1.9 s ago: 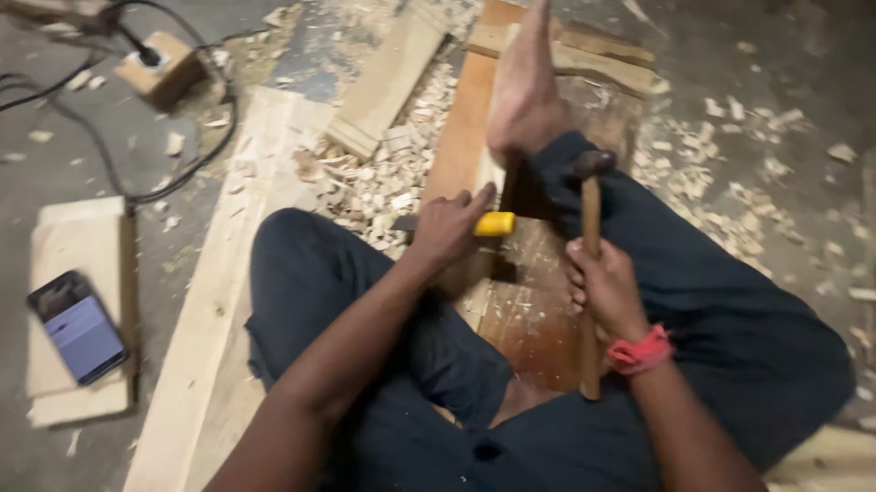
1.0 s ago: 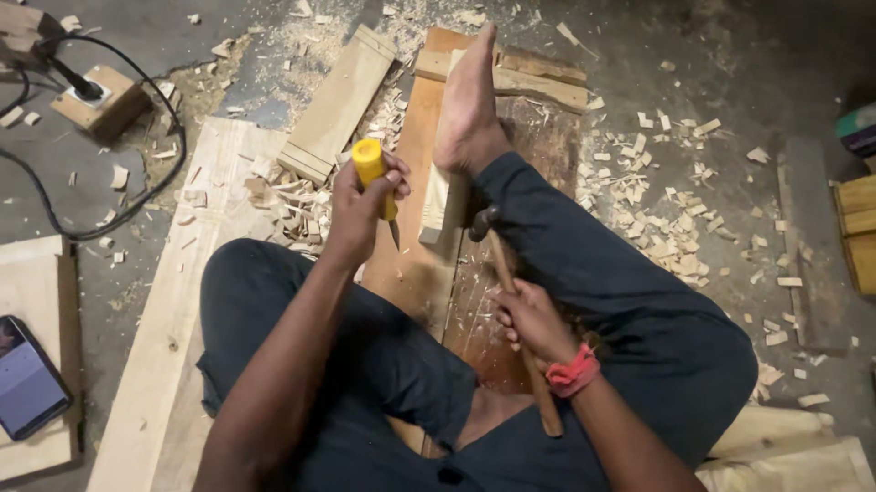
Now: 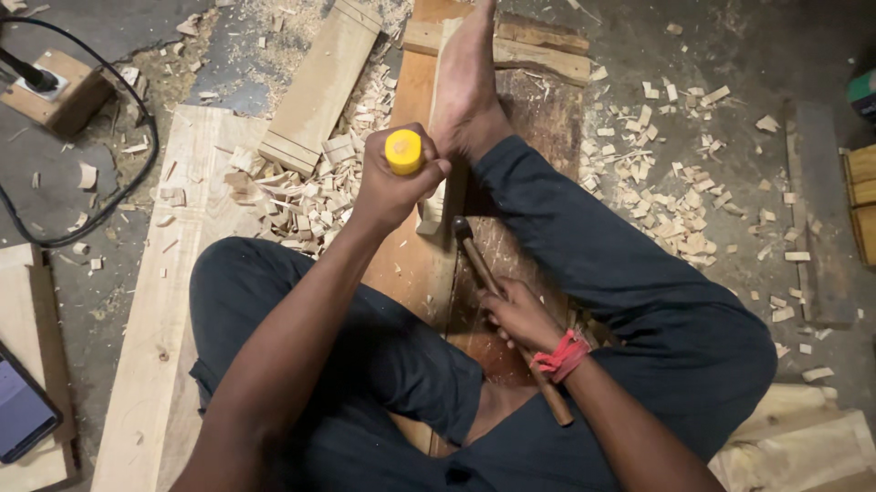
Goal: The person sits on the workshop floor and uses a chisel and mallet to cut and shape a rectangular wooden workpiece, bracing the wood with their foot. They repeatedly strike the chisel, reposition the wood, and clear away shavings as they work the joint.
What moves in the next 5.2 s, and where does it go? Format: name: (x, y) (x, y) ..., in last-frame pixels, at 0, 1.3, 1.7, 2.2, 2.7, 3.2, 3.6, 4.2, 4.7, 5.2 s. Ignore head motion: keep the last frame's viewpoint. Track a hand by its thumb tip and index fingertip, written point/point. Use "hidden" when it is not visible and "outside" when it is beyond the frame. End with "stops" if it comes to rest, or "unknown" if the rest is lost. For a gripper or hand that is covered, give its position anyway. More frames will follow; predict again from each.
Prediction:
yellow-handled chisel: (407, 160) (421, 169) (416, 156) (425, 159) (424, 163) (430, 172) (418, 188) hidden hidden (390, 171)
wooden-handled ball-peen hammer: (502, 303) (478, 184) (539, 166) (660, 132) (701, 182) (545, 200) (473, 208) (469, 223) (466, 219) (561, 270)
left hand: (448, 163)/(428, 164) (445, 175)/(434, 164) (446, 174)/(436, 169) (455, 178)/(440, 170) (453, 183)/(439, 174) (455, 194)/(442, 184) (447, 201)/(445, 186) (443, 200)/(440, 193) (444, 202)/(438, 190) (431, 178)/(414, 180)
right hand: (483, 295)/(486, 303) (490, 224)/(503, 207) (501, 176)/(510, 152) (559, 157)/(560, 136) (605, 165)/(611, 150) (521, 200)/(524, 181) (466, 215)/(489, 215) (471, 241)/(486, 223) (477, 226)/(487, 212) (529, 280)/(547, 301)

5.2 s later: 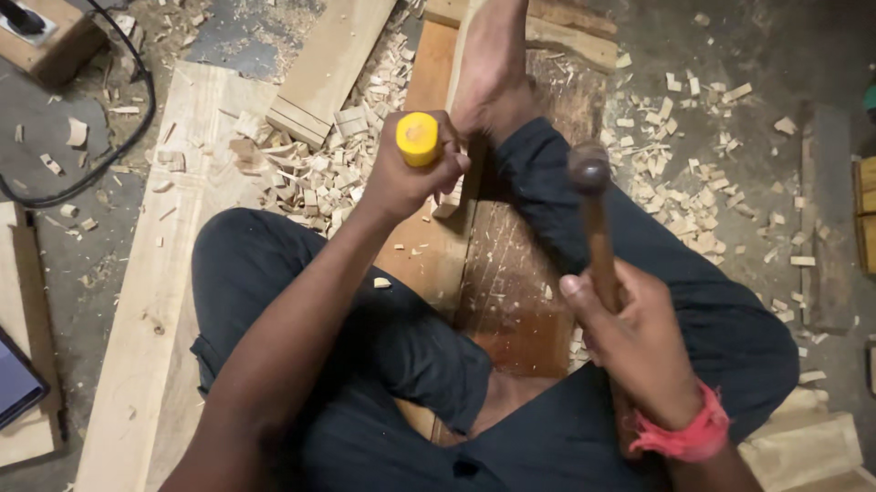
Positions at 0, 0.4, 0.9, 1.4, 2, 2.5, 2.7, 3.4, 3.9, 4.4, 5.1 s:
yellow-handled chisel: (419, 148) (439, 150) (443, 141) (462, 141) (462, 140) (463, 140) (461, 140) (461, 148) (459, 162) (453, 170) (459, 159)
wooden-handled ball-peen hammer: (604, 273) (612, 292) (600, 294) (593, 283) (722, 169) (581, 145) (544, 139) (529, 179) (525, 195) (518, 206) (567, 140)
left hand: (464, 159)/(445, 160) (477, 160)/(461, 162) (480, 156)/(468, 147) (494, 166)/(480, 153) (494, 165)/(477, 157) (494, 166)/(478, 159) (492, 163)/(477, 153) (488, 169)/(479, 145) (489, 176)/(479, 157) (482, 194)/(478, 169) (491, 181)/(473, 175)
right hand: (567, 282)/(584, 305) (576, 302)/(589, 320) (564, 306)/(575, 319) (557, 301)/(569, 315) (654, 183)/(653, 212) (622, 166)/(634, 131) (553, 193)/(560, 164) (536, 220)/(553, 209) (531, 223)/(544, 207) (526, 225)/(541, 212) (562, 217)/(570, 202)

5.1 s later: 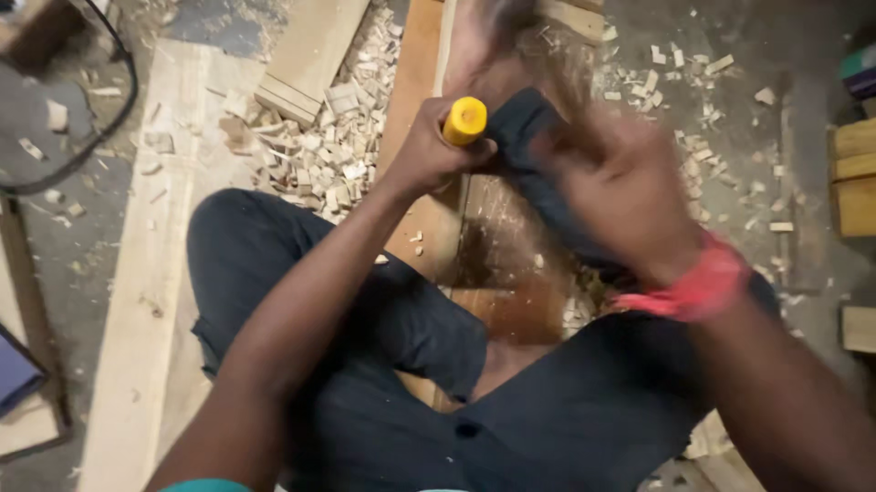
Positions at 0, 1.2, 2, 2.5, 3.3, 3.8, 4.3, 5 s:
yellow-handled chisel: (463, 126) (459, 133) (457, 132) (456, 137) (453, 192) (405, 88) (457, 87) (453, 109)
wooden-handled ball-peen hammer: (568, 102) hidden hidden (696, 132) (514, 210) (641, 249) (620, 202) (554, 107)
left hand: (494, 147)/(477, 141) (488, 156)/(470, 146) (482, 162)/(469, 146) (478, 163)/(466, 152) (461, 213)/(467, 189) (456, 101)/(430, 108) (497, 105)/(475, 108) (488, 126)/(471, 125)
right hand: (563, 175)/(570, 161) (618, 161)/(640, 151) (535, 168)/(550, 152) (567, 138)/(570, 146) (496, 231)/(510, 228) (607, 238)/(607, 212) (581, 205)/(591, 151) (555, 133)/(560, 20)

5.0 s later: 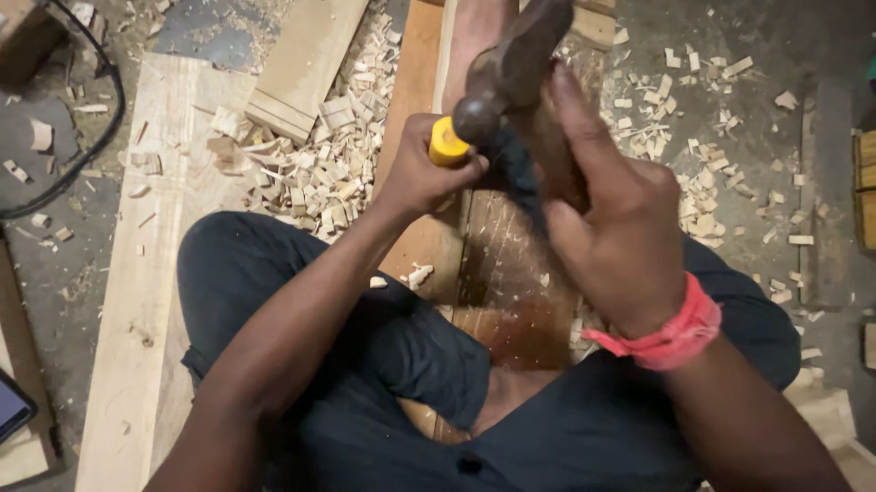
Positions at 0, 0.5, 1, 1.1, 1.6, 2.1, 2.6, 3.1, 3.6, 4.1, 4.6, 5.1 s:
yellow-handled chisel: (448, 146) (452, 159) (427, 140) (438, 147) (446, 165) (449, 166) (454, 172) (453, 223) (484, 111) (514, 148) (508, 123) (504, 161)
wooden-handled ball-peen hammer: (558, 171) (528, 171) (548, 165) (547, 166) (505, 177) (509, 179) (531, 183) (523, 240) (667, 335) (665, 350) outside (630, 184)
left hand: (486, 165)/(468, 163) (486, 171)/(470, 163) (468, 162)/(456, 151) (480, 167)/(470, 153) (477, 180)/(471, 151) (473, 181)/(468, 146) (482, 192)/(470, 183) (477, 235)/(478, 206) (542, 144)/(516, 118) (553, 180)/(530, 161) (529, 156)/(521, 132) (533, 196)/(528, 176)
right hand: (559, 195)/(566, 79) (531, 196)/(526, 90) (550, 192)/(546, 81) (555, 192)/(549, 81) (506, 190)/(478, 91) (517, 208)/(502, 124) (544, 220)/(539, 179) (522, 261)/(527, 239) (627, 330)/(623, 310) (626, 345)/(627, 322) (769, 219)/(803, 166) (633, 238)/(628, 200)

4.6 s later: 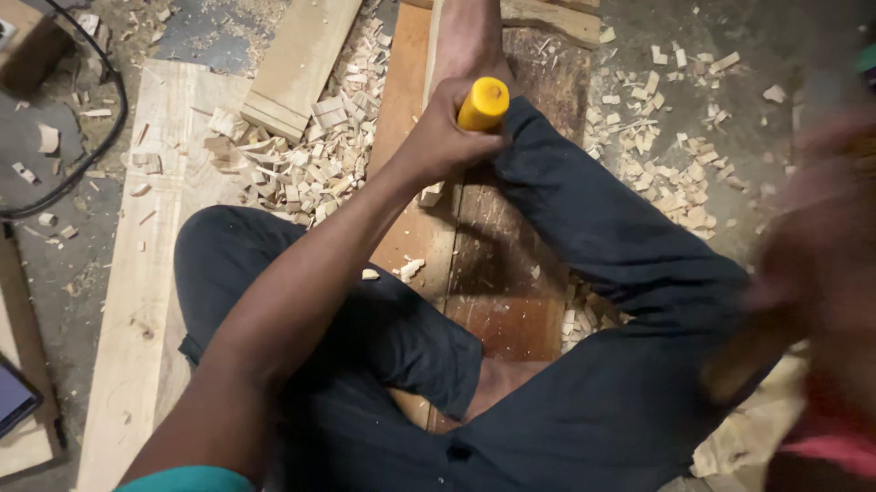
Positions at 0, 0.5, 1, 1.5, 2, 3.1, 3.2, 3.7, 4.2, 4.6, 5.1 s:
yellow-handled chisel: (480, 111) (478, 147) (458, 158) (491, 113) (487, 121) (489, 117) (491, 116) (482, 119) (475, 123) (470, 126) (468, 127)
wooden-handled ball-peen hammer: (780, 321) (586, 159) (525, 191) (675, 222) (662, 232) (628, 249) (625, 247) (659, 208) (542, 173) (713, 150) (789, 133)
left hand: (501, 141)/(493, 119) (506, 180)/(501, 161) (482, 183)/(484, 161) (510, 146)/(507, 91) (500, 155)/(499, 130) (501, 152)/(504, 121) (501, 150)/(502, 122) (498, 154)/(497, 128) (497, 162)/(506, 113) (490, 159)/(487, 141) (487, 163)/(484, 138)
right hand: (683, 171)/(710, 122) (591, 210)/(585, 174) (510, 216)/(519, 196) (614, 216)/(615, 202) (603, 232)/(610, 216) (574, 249)/(579, 232) (571, 248)/(579, 231) (608, 227)/(618, 203) (535, 199)/(533, 164) (568, 153)/(588, 101) (589, 157)/(601, 113)

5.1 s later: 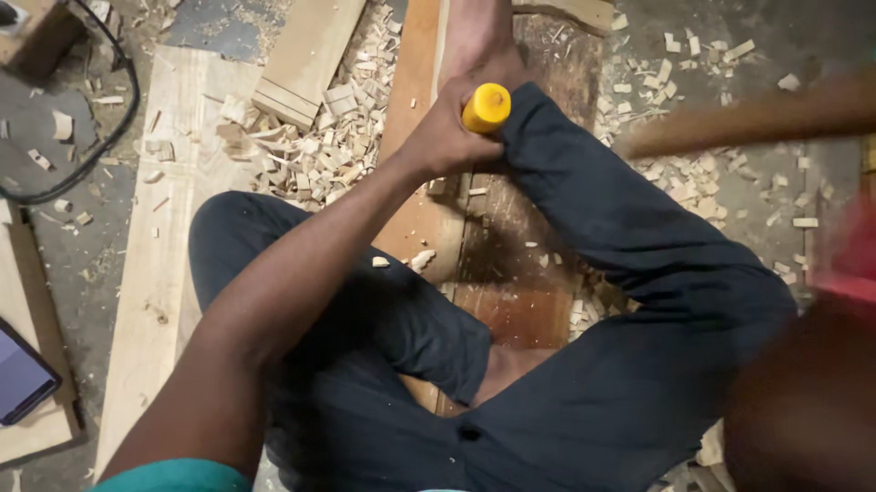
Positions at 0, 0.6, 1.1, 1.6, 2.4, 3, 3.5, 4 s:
yellow-handled chisel: (483, 112) (478, 118) (475, 130) (468, 120) (453, 126) hidden hidden (464, 153)
wooden-handled ball-peen hammer: (808, 115) (800, 75) (848, 132) (840, 160) (513, 171) (515, 176) (502, 188) (556, 292)
left hand: (502, 148)/(499, 123) (497, 151)/(494, 128) (496, 170)/(497, 151) (495, 150)/(482, 137) (486, 157)/(485, 139) (481, 159)/(471, 143) (479, 178)/(483, 155) (489, 168)/(473, 169)
right hand: (606, 141)/(619, 97) (565, 157)/(576, 127) (479, 42)/outside (573, 124)/(591, 79) (518, 195)/(533, 145) (534, 204)/(543, 179) (515, 211)/(527, 180) (530, 275)/(532, 271)

